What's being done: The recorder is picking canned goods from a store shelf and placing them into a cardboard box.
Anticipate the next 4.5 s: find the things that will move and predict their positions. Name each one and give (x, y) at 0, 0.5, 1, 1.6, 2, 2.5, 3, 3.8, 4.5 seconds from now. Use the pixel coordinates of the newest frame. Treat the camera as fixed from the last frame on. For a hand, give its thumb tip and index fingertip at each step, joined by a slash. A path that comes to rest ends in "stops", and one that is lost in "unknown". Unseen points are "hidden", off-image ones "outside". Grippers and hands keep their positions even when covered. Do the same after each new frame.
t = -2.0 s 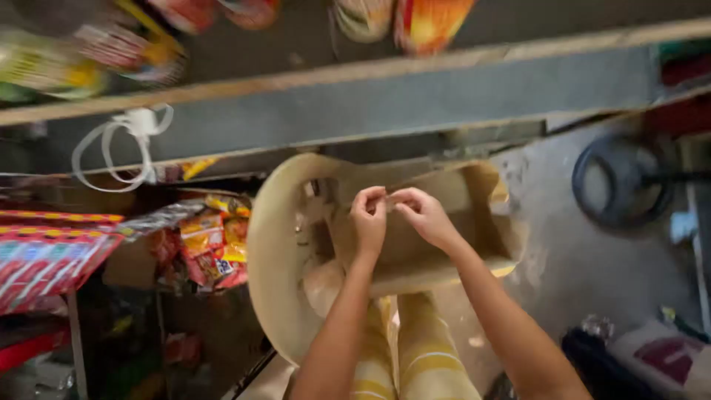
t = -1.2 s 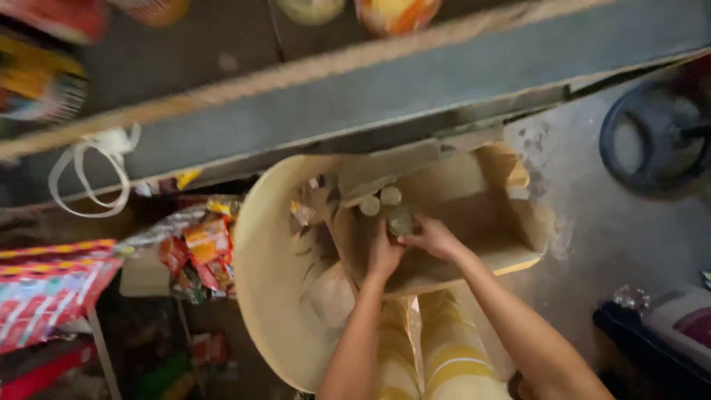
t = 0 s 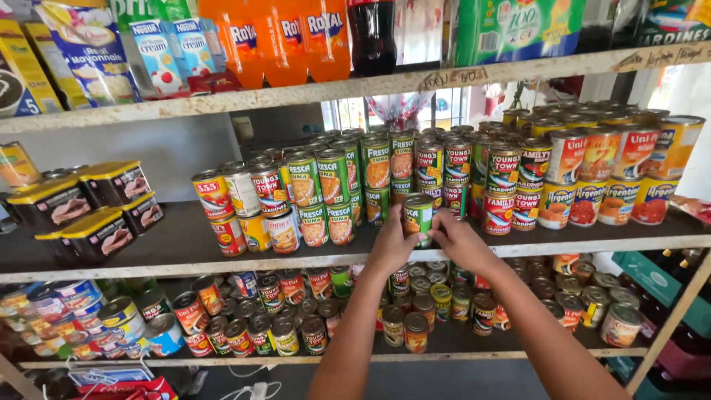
green Fresca tuna can: (418, 219) (415, 227) (415, 227) (415, 227) (415, 227) (415, 227) (415, 227) (414, 246) (402, 216)
green Fresca tuna can: outside outside outside outside outside outside (438, 277) (412, 191) (399, 178)
left hand: (421, 235)/(402, 202) (432, 258)/(411, 224) outside/(423, 397) outside outside outside (442, 300)/(423, 266) (418, 230)/(396, 209) (401, 231)/(393, 225)
right hand: (430, 232)/(437, 225) (440, 264)/(440, 254) outside outside outside outside (429, 296)/(440, 263) (405, 205)/(422, 186) (404, 237)/(420, 225)

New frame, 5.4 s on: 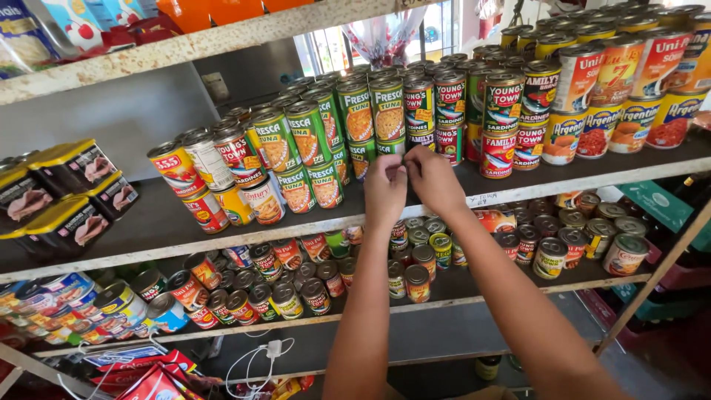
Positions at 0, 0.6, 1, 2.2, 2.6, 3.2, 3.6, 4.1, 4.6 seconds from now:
green Fresca tuna can: outside outside outside (466, 388) (445, 267) (362, 160) (364, 152) (362, 154) (367, 158)
left hand: (404, 166)/(399, 158) (437, 302)/(432, 295) outside (459, 368)/(458, 355) (446, 272)/(444, 239) (367, 173)/(345, 155) (374, 172)/(355, 167) (371, 179)/(352, 163) (374, 189)/(344, 153)
right hand: (410, 164)/(409, 159) (443, 306)/(436, 296) outside (472, 381)/(475, 375) (460, 257)/(455, 249) (370, 179)/(383, 168) (376, 179)/(385, 175) (380, 180)/(381, 178) (384, 183)/(383, 179)

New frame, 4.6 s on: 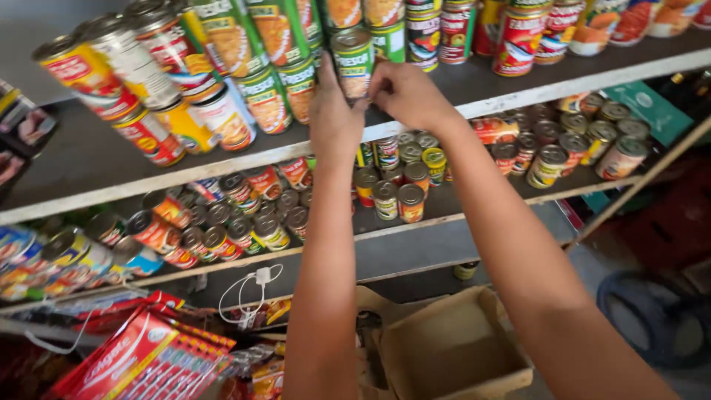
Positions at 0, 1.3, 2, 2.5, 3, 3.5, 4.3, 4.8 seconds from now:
yellow and white labeled can: (547, 166) (547, 166) (557, 167) (532, 170) (314, 210) (193, 210) stops
left hand: (365, 105)/(324, 58) (368, 95)/(341, 78) (556, 187)/(538, 163) (536, 187)/(510, 167) (316, 230)/(291, 210) (198, 228)/(174, 212) (396, 200)/(392, 181) (546, 174)/(547, 157)
right hand: (377, 97)/(376, 92) (398, 102)/(394, 101) (566, 177)/(575, 163) (537, 188)/(549, 167) (327, 225)/(333, 199) (208, 239)/(205, 215) (405, 205)/(396, 192) (556, 180)/(556, 174)

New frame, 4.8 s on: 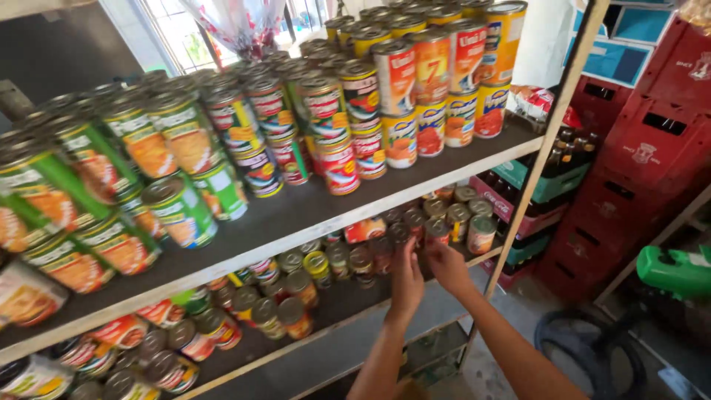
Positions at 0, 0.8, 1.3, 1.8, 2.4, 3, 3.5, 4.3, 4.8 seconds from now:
red Uni-Pak can: (437, 233) (415, 240) (206, 316) (24, 395) outside outside stops
pale pink can with green lid: (480, 233) (480, 233) (480, 233) (480, 233) (480, 233) (480, 233) (480, 233) (461, 227) (449, 238)
left hand: (415, 253)/(412, 238) (412, 259)/(398, 236) (201, 344)/(179, 320) outside outside outside (230, 317)/(222, 300) (460, 240)/(448, 224) (450, 249)/(437, 234)
right hand: (429, 254)/(428, 249) (421, 260)/(419, 240) (221, 335)/(217, 309) outside/(43, 381) outside outside/(34, 388) (233, 305)/(234, 295) (476, 231)/(478, 219) (454, 249)/(458, 228)

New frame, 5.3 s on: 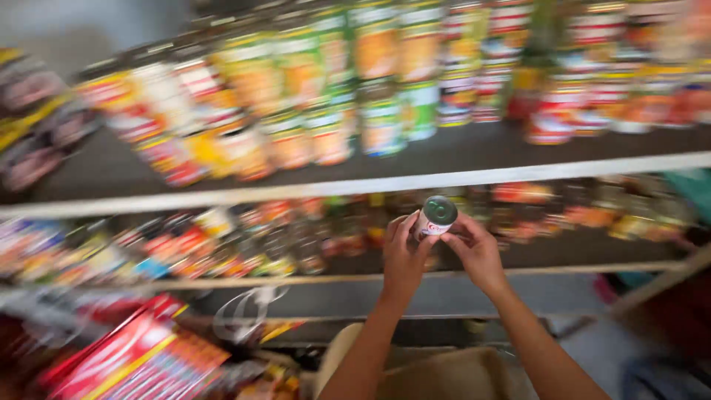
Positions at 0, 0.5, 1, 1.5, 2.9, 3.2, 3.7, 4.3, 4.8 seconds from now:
pale pink can with green lid: (435, 218) (225, 236) (220, 228) (228, 221) (236, 230) stops
dark and yellow labeled can: (649, 225) (649, 225) (649, 225) (649, 225) (649, 225) (649, 225) (640, 238) (640, 255) (476, 229)
left hand: (434, 236)/(416, 213) (241, 251)/(222, 233) (248, 240)/(219, 218) (249, 230)/(223, 210) (364, 236)/(353, 208) (518, 261)/(512, 233) (622, 265)/(611, 234) (624, 272)/(616, 243) (470, 251)/(454, 222)
right hand: (444, 237)/(446, 214) (256, 247)/(260, 225) (254, 211)/(257, 202) (232, 217)/(237, 205) (365, 239)/(355, 222) (522, 259)/(514, 242) (637, 269)/(655, 250) (627, 273)/(640, 254) (478, 248)/(485, 224)

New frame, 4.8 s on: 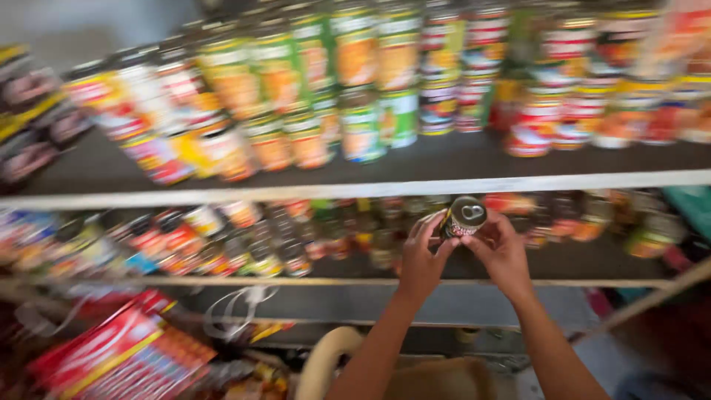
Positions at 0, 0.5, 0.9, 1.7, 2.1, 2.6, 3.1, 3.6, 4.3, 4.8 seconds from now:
dark and yellow labeled can: (463, 218) (223, 222) (197, 216) hidden hidden hidden hidden hidden (211, 221) (211, 221)
light green labeled can: (653, 233) (653, 233) (653, 233) (653, 233) (653, 233) (632, 247) (628, 251) (422, 221) (260, 222) (264, 214)
left hand: (457, 238)/(443, 211) (237, 241)/(218, 222) (212, 236)/(201, 230) (323, 233)/(319, 216) (533, 267)/(541, 240) (621, 264)/(617, 238) (624, 268)/(611, 238) (419, 236)/(402, 208) (248, 234)/(233, 215) (251, 242)/(249, 229)
right hand: (467, 238)/(474, 216) (244, 236)/(251, 212) (212, 230)/(222, 222) (328, 236)/(323, 223) (549, 259)/(545, 249) (628, 265)/(658, 248) (625, 265)/(652, 249) (423, 235)/(443, 210) (255, 231)/(267, 212) (261, 230)/(265, 222)

